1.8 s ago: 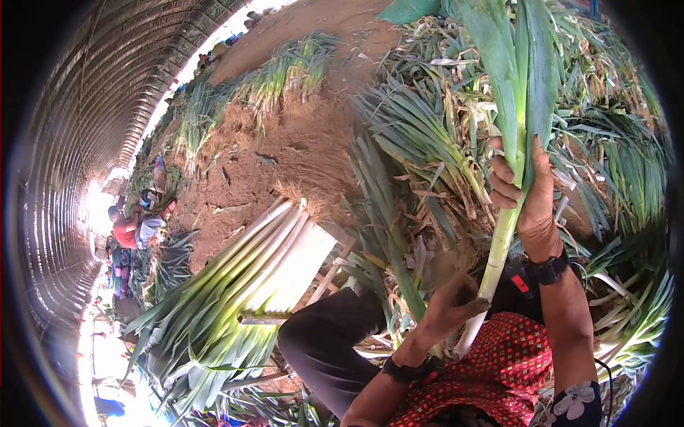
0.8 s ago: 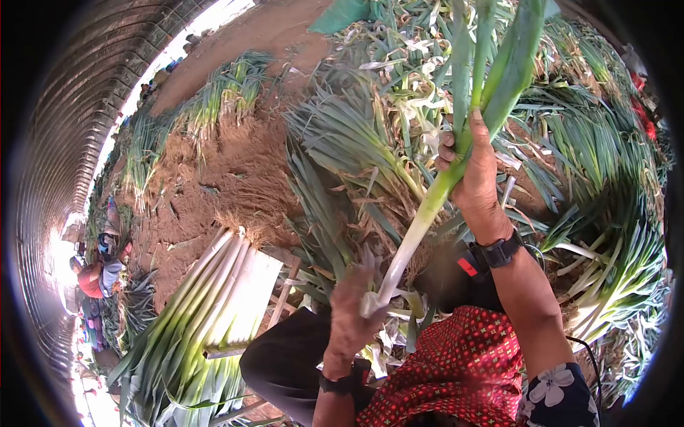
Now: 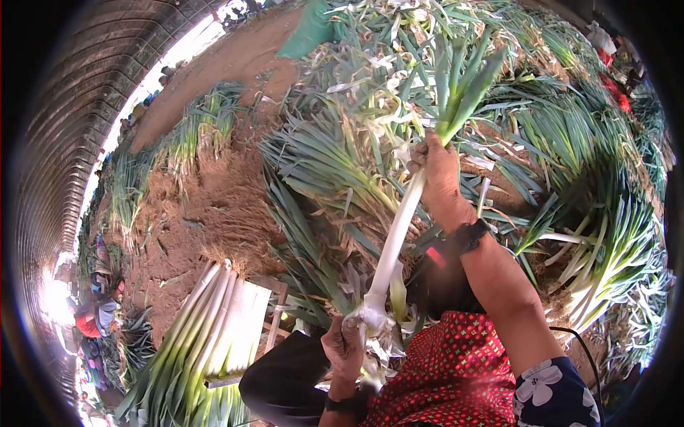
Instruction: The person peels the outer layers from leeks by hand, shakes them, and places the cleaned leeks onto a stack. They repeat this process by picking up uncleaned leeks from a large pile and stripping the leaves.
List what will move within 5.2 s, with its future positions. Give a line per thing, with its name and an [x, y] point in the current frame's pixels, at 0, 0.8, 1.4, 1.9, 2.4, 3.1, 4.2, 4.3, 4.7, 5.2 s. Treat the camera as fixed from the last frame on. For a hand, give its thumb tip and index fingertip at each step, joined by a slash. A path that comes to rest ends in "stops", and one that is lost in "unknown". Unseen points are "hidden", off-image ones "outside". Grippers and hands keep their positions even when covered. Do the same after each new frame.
thick leek with broad green leaves: [427, 160] [426, 163] [401, 161] [398, 171] [393, 176] [423, 168] [428, 147] [474, 135] [535, 223] [517, 239]
left hand: [352, 316]/[355, 319] [389, 326]/[383, 321] [373, 302]/[360, 293] [387, 308]/[373, 306] [391, 318]/[374, 313] [361, 340]/[353, 329] [421, 293]/[410, 257] [435, 338]/[441, 303] [387, 297]/[377, 275] [397, 267]/[391, 259]
right hand: [428, 131]/[429, 136] [419, 130]/[424, 132] [394, 144]/[415, 125] [388, 154]/[405, 133] [383, 162]/[400, 140] [418, 144]/[435, 136] [421, 134]/[421, 141] [466, 120]/[475, 124] [530, 223]/[541, 208] [409, 215]/[407, 205]

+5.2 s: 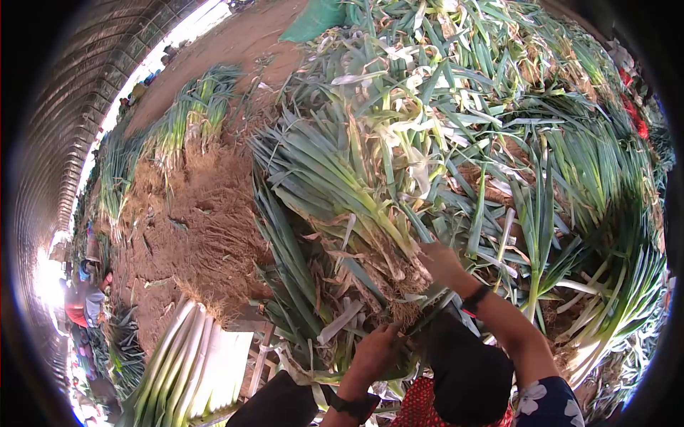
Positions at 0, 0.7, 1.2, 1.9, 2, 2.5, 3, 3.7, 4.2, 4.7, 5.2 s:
slender leek with narrow green leaves: hidden [354, 290] [382, 229] [526, 181] [609, 231] [405, 291] [473, 266] [545, 224] [533, 245] [517, 253] [517, 231]
left hand: [405, 338]/[398, 324] [353, 296]/[351, 289] [369, 323]/[360, 321] [305, 363]/[293, 351] [302, 350]/[290, 340] [399, 358]/[392, 349] [387, 375]/[385, 369] [315, 362]/[312, 361] [361, 385]/[345, 366] outside/[417, 404] [389, 425]/[368, 401]
right hand: [423, 258]/[422, 245] [400, 321]/[391, 302] [359, 264]/[373, 233] [643, 196]/[608, 177] [633, 200]/[593, 183] [485, 325]/[392, 322] [551, 249]/[468, 287] [630, 196]/[594, 199] [613, 198]/[566, 206] [524, 179]/[501, 187] [554, 196]/[511, 193]

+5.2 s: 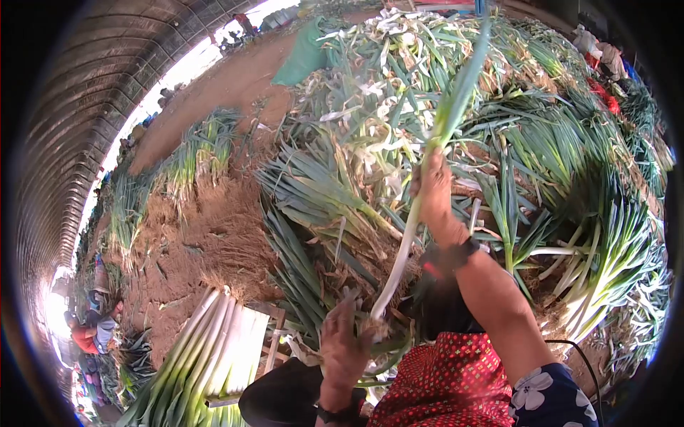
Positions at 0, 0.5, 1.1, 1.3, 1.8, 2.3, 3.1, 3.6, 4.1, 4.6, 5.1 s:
slender leek with narrow green leaves: [426, 176] [372, 199] [363, 208] [383, 191] [435, 174] [377, 195] [396, 189] [438, 167] [421, 180] [419, 183] [408, 186]
left hand: [373, 327]/[353, 302] [375, 322]/[385, 308] [312, 286]/[333, 291] [318, 307]/[338, 317] [311, 333]/[316, 340] [387, 299]/[374, 285] [304, 319]/[304, 323] [274, 348]/[280, 349] [363, 320]/[350, 316] [370, 347]/[358, 339] [368, 351]/[349, 332]
right hand: [438, 149]/[420, 158] [366, 187]/[357, 183] [360, 190]/[356, 216] [389, 164]/[375, 192] [448, 132]/[430, 146] [378, 170]/[365, 195] [401, 149]/[383, 169] [449, 131]/[431, 141] [430, 143]/[419, 150] [434, 146]/[424, 148] [424, 150]/[413, 154]

